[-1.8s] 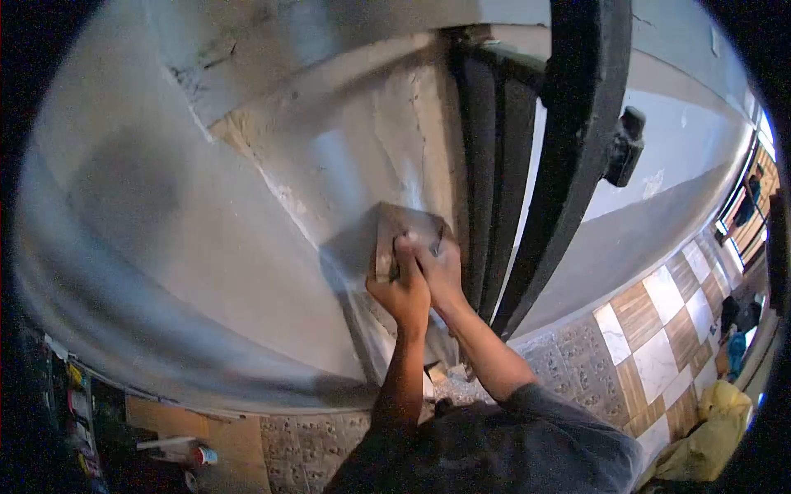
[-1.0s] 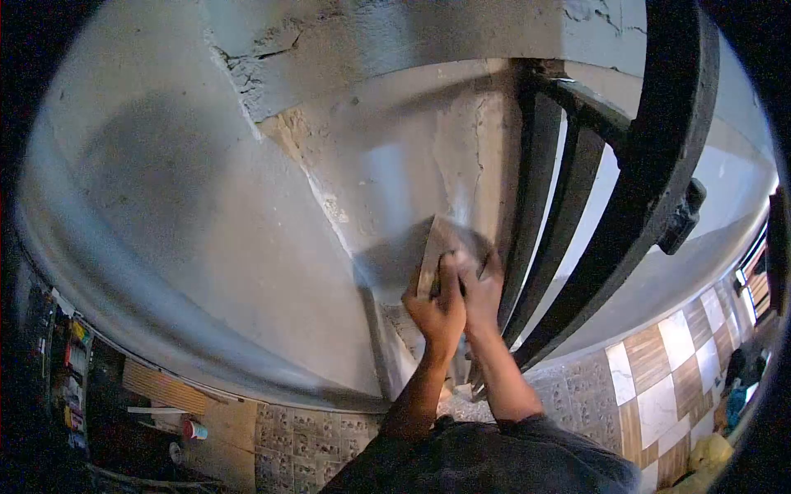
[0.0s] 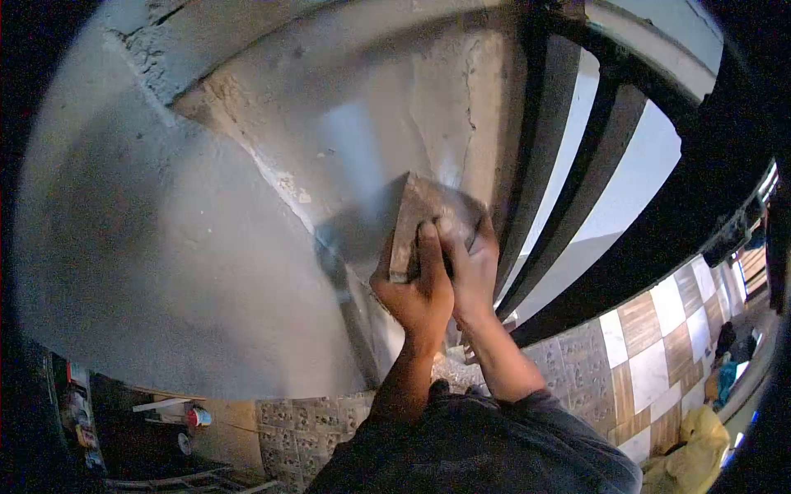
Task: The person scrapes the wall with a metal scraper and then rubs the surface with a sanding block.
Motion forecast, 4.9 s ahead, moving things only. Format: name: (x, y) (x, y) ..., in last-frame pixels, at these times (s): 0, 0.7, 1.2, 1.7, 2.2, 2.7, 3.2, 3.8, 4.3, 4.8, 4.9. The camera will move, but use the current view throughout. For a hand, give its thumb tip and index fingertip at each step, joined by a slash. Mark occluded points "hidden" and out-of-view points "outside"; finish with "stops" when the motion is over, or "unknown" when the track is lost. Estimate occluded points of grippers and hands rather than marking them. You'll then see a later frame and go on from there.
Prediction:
flat rectangular metal scraper: (433, 220) (432, 234) (435, 236) (436, 233) (450, 233) (440, 168) (431, 265) (427, 261) (419, 264) (449, 266) (448, 269)
left hand: (428, 240)/(425, 235) (424, 246)/(421, 245) (430, 251)/(425, 251) (426, 244)/(424, 241) (445, 237)/(436, 229) (438, 188)/(434, 177) (448, 267)/(431, 245) (445, 263)/(429, 233) (437, 266)/(422, 241) (463, 260)/(445, 239) (460, 264)/(445, 239)
right hand: (446, 234)/(448, 218) (439, 241)/(435, 229) (440, 247)/(435, 232) (442, 234)/(438, 223) (455, 233)/(457, 214) (457, 180)/(459, 162) (425, 269)/(413, 260) (448, 257)/(420, 235) (430, 260)/(412, 254) (431, 277)/(423, 268) (438, 269)/(423, 263)

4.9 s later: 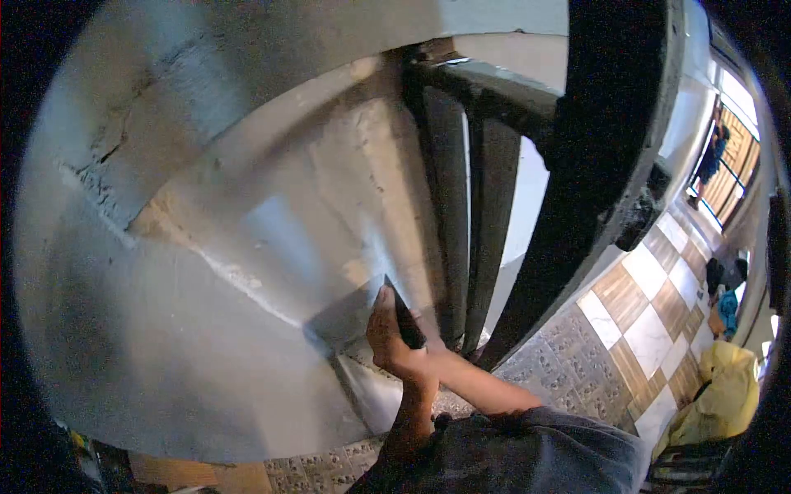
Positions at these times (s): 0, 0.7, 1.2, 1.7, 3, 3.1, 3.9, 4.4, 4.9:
flat rectangular metal scraper: (405, 315) (390, 326) (387, 324) (384, 328) (378, 322) (390, 325) stops
left hand: (411, 309)/(391, 292) (392, 320)/(378, 310) (391, 320)/(375, 305) (389, 323)/(372, 307) (382, 333)/(373, 322) (388, 337)/(379, 327) (392, 329)/(386, 320) stops
right hand: (398, 316)/(385, 314) (388, 317)/(372, 321) (388, 314)/(371, 316) (385, 313)/(370, 316) (392, 324)/(373, 323) (397, 329)/(380, 324) (403, 317)/(388, 319) (404, 320)/(393, 336) (403, 324)/(389, 334)

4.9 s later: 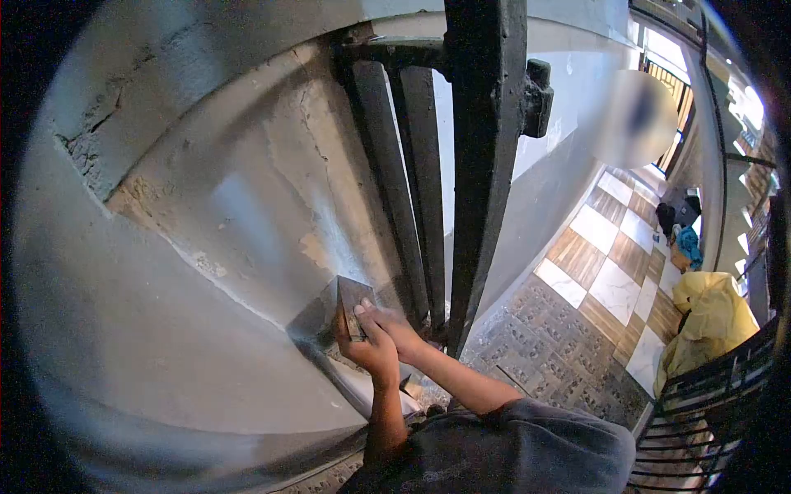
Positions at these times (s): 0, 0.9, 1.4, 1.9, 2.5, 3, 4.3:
flat rectangular metal scraper: (355, 305) (360, 306) (346, 307) (344, 325) (367, 322) (334, 283) (304, 277)
left hand: (358, 308)/(348, 303) (362, 308)/(354, 304) (352, 316)/(340, 310) (346, 338)/(334, 331) (360, 334)/(353, 327) (336, 283)/(318, 277) (298, 280)/(287, 278)
right hand: (367, 302)/(355, 318) (399, 332)/(393, 340) (402, 339)/(396, 323) (423, 324)/(416, 295) (383, 316)/(369, 311) (345, 266)/(335, 263) (311, 259)/(309, 254)

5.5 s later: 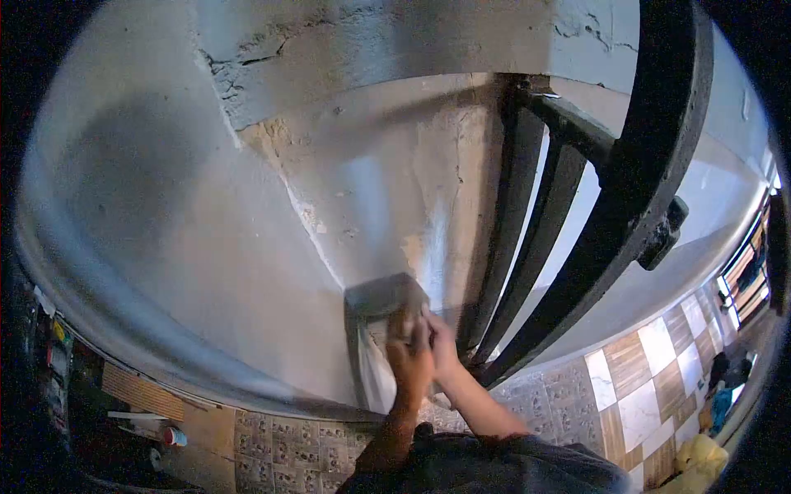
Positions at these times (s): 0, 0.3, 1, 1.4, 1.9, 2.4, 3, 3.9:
flat rectangular metal scraper: (413, 319) (416, 328) (419, 319) (424, 315) (436, 310) (419, 272) (416, 272) (367, 265)
left hand: (426, 322)/(414, 304) (440, 348)/(431, 311) (424, 332)/(414, 297) (415, 326)/(412, 300) (434, 324)/(429, 309) (421, 284)/(413, 269) (412, 280)/(386, 258) (366, 269)/(347, 257)
right hand: (427, 311)/(411, 307) (422, 346)/(416, 327) (418, 339)/(418, 324) (432, 341)/(422, 319) (441, 315)/(443, 294) (433, 274)/(426, 266) (431, 271)/(424, 263) (384, 261)/(380, 254)

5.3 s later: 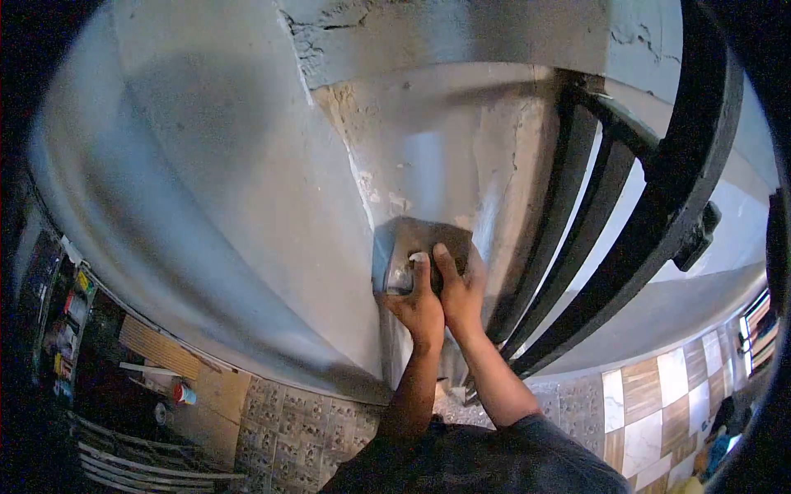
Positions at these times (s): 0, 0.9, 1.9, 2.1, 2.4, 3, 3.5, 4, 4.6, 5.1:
flat rectangular metal scraper: (428, 256) (413, 231) (433, 314) (446, 346) (460, 301) (459, 301) (457, 321) (451, 401) (444, 391) (435, 389)
left hand: (423, 255)/(406, 250) (410, 235)/(398, 229) (439, 310)/(437, 301) (436, 361)/(454, 371) (432, 335)/(441, 337) (420, 333)/(438, 329) (434, 363)/(442, 360) (444, 419)/(453, 417) (449, 392)/(455, 391) (440, 387)/(440, 383)
right hand: (443, 247)/(441, 241) (429, 224)/(428, 218) (447, 310)/(453, 295) (453, 349)/(453, 337) (464, 313)/(465, 301) (462, 303)/(470, 293) (457, 326)/(462, 317) (457, 396)/(456, 389) (463, 493)/(446, 492) (445, 383)/(444, 395)

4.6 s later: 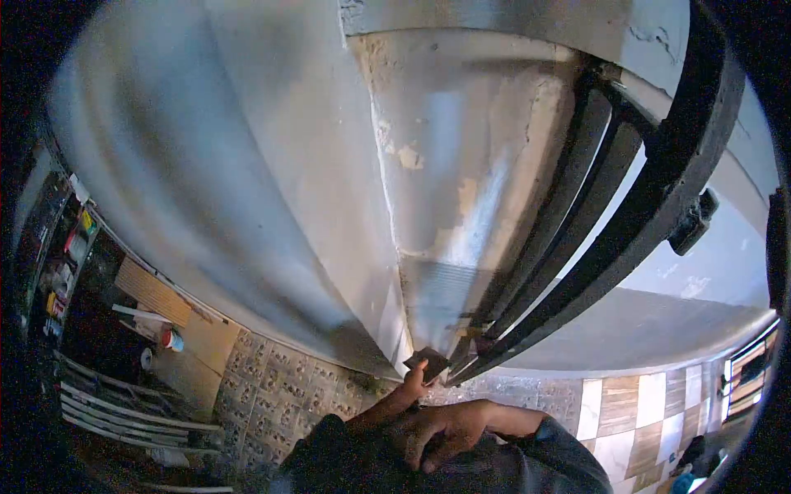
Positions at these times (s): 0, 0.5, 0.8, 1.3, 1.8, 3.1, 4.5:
flat rectangular metal scraper: (426, 363) (418, 359) (429, 355) hidden hidden (430, 221) (424, 199)
left hand: (432, 365)/(437, 365) (423, 359)/(424, 355) (422, 356)/(413, 354) (498, 412)/(503, 400) (471, 397)/(474, 388) (416, 211)/(415, 206) (413, 205)/(413, 198)
right hand: (430, 464)/(413, 460) (429, 352)/(426, 365) (428, 359)/(425, 365) (458, 389)/(456, 386) (442, 380)/(443, 373) (435, 209)/(443, 202) (433, 188)/(439, 186)

